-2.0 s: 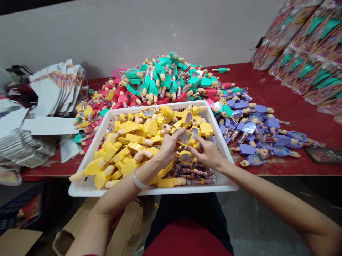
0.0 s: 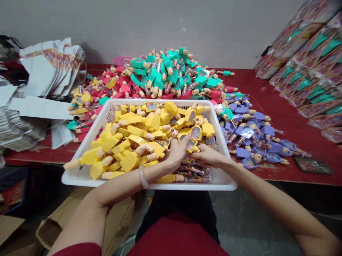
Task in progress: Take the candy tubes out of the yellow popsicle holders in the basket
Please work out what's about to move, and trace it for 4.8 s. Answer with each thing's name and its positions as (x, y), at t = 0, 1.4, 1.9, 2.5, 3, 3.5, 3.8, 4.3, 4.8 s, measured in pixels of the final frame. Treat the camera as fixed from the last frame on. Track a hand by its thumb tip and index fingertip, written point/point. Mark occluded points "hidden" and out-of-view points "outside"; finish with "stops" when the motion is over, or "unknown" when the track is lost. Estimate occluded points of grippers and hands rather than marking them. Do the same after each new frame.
yellow popsicle holder: (188, 143) (185, 136) (187, 136) (194, 138) (199, 138) (134, 69) (117, 71) stops
yellow popsicle holder: (185, 155) (185, 155) (185, 155) (185, 155) (185, 155) (185, 155) (185, 155) (189, 152) (197, 146)
left hand: (191, 134)/(191, 138) (183, 128)/(183, 132) (186, 128)/(186, 130) (190, 128)/(192, 129) (195, 135)/(195, 136) (165, 102)/(167, 102) (184, 138)/(186, 135) (185, 155)/(183, 149) (195, 159)/(199, 151)
right hand: (188, 158)/(198, 158) (190, 149)/(192, 143) (189, 146)/(193, 153) (188, 154)/(196, 161) (188, 156)/(200, 159) unknown

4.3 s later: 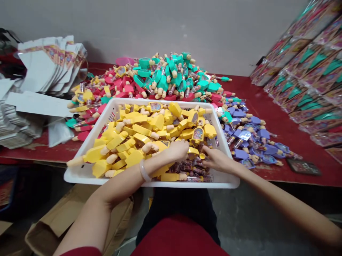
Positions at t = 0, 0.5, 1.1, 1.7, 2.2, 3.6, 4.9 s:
yellow popsicle holder: (192, 152) (200, 146) (202, 148) (202, 148) (203, 149) (195, 162) (197, 169)
clear candy tube with yellow cap: (203, 156) (209, 155) (211, 157) (212, 156) (214, 156) (206, 163) (206, 168)
left hand: (189, 155)/(186, 149) (199, 158)/(203, 151) (199, 161)/(204, 157) (201, 161)/(207, 156) (195, 162)/(209, 155) (199, 168)/(192, 161) (206, 167)/(198, 175)
right hand: (203, 160)/(202, 156) (202, 158)/(203, 158) (205, 158)/(207, 161) (204, 158)/(206, 160) (207, 157)/(213, 161) (207, 163)/(207, 163) (208, 162)/(209, 166)

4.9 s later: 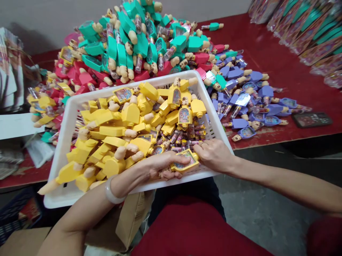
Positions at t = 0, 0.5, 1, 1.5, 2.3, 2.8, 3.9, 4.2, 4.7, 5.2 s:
yellow popsicle holder: (185, 161) (189, 157) (184, 158) (187, 164) (189, 158) (182, 147) (130, 74) (99, 72) (42, 68) (42, 68)
yellow popsicle holder: (185, 116) (185, 116) (185, 116) (185, 116) (185, 116) (185, 116) (186, 117) (183, 124) stops
clear candy tube with yellow cap: (197, 156) (196, 157) (195, 159) (199, 169) (199, 161) (190, 152) (94, 37) hidden hidden hidden
left hand: (193, 160)/(187, 169) (181, 161)/(180, 155) (188, 168)/(183, 171) (186, 178)/(182, 168) (181, 170)/(181, 159) (179, 163)/(176, 154) (100, 77)/(121, 85) (122, 76)/(125, 71) (166, 131)/(156, 123) (167, 132)/(156, 124)
right hand: (199, 149)/(200, 153) (197, 156)/(197, 155) (199, 159)/(194, 153) (197, 174)/(199, 171) (197, 167)/(201, 165) (190, 158)/(190, 149) (183, 123)/(191, 130) (183, 128)/(191, 131) (189, 137)/(191, 136) (190, 146)/(189, 141)

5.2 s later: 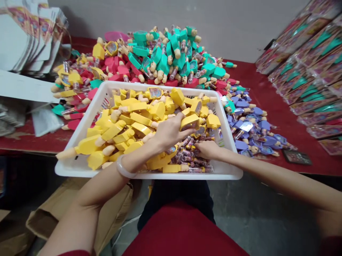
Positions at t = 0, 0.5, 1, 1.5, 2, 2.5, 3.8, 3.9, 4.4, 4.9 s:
yellow popsicle holder: (190, 122) (191, 122) (190, 122) (190, 122) (190, 122) (192, 122) (196, 143) (198, 150) (192, 157) (194, 153)
bunch of candy tubes: hidden hidden hidden hidden hidden hidden (216, 152) (220, 153) (220, 171) (228, 164)
left hand: (194, 131)/(184, 122) (194, 131)/(185, 122) (193, 131)/(185, 122) (193, 130)/(184, 121) (193, 130)/(184, 121) (193, 131)/(184, 121) (199, 151)/(190, 144) (202, 156)/(193, 149) (204, 161)/(198, 154) (205, 159)/(198, 152)
right hand: (198, 153)/(197, 148) (198, 156)/(195, 151) (197, 156)/(196, 153) (204, 137)/(204, 136) (199, 140)/(199, 132) (198, 151)/(196, 145) (211, 164)/(207, 160) (213, 164)/(211, 159) (220, 172)/(216, 159) (222, 164)/(220, 156)

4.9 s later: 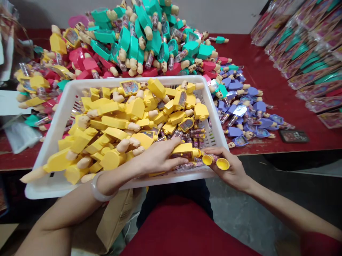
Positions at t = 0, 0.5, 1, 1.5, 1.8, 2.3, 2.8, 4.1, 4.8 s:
yellow popsicle holder: (182, 150) (182, 156) (182, 166) (181, 164) (184, 159) (187, 164) (178, 156) (179, 143) (78, 41)
bunch of candy tubes: (215, 162) (211, 179) (214, 185) (217, 185) (214, 157) (214, 152) (240, 97) (225, 105) (200, 141)
left hand: (188, 161)/(181, 152) (187, 165)/(180, 157) (189, 173)/(185, 164) (188, 172)/(185, 164) (180, 166)/(180, 158) (180, 165)/(183, 157) (184, 159)/(189, 162) (179, 151)/(179, 137) (129, 72)/(111, 58)
right hand: (209, 162)/(207, 154) (210, 174)/(207, 160) (213, 179)/(204, 168) (213, 180)/(201, 166) (206, 165)/(203, 160) (205, 165)/(211, 163) (233, 98)/(213, 112) (214, 103)/(212, 114) (190, 146)/(190, 145)

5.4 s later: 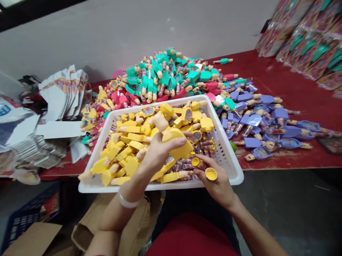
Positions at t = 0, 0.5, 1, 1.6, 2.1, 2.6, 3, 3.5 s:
yellow popsicle holder: (177, 143) (184, 156) (180, 155) (173, 155) (166, 158) (134, 99) (115, 89) hidden
yellow popsicle holder: (196, 137) (196, 137) (196, 137) (196, 137) (196, 137) (191, 141) (180, 133) hidden
bunch of candy tubes: (205, 169) (200, 180) (187, 178) (201, 166) (185, 174) (157, 102) hidden hidden
left hand: (185, 139)/(183, 132) (183, 143)/(180, 145) (180, 143)/(180, 147) (175, 140)/(173, 142) (174, 141)/(171, 142) (131, 79)/(133, 88) (192, 141)/(184, 132) (183, 139)/(178, 139)
right hand: (197, 171)/(196, 156) (196, 173)/(196, 160) (194, 172)/(190, 158) (188, 167)/(184, 161) (183, 167)/(175, 175) (181, 149)/(189, 153) (185, 138)/(191, 142) (177, 139)/(181, 139)

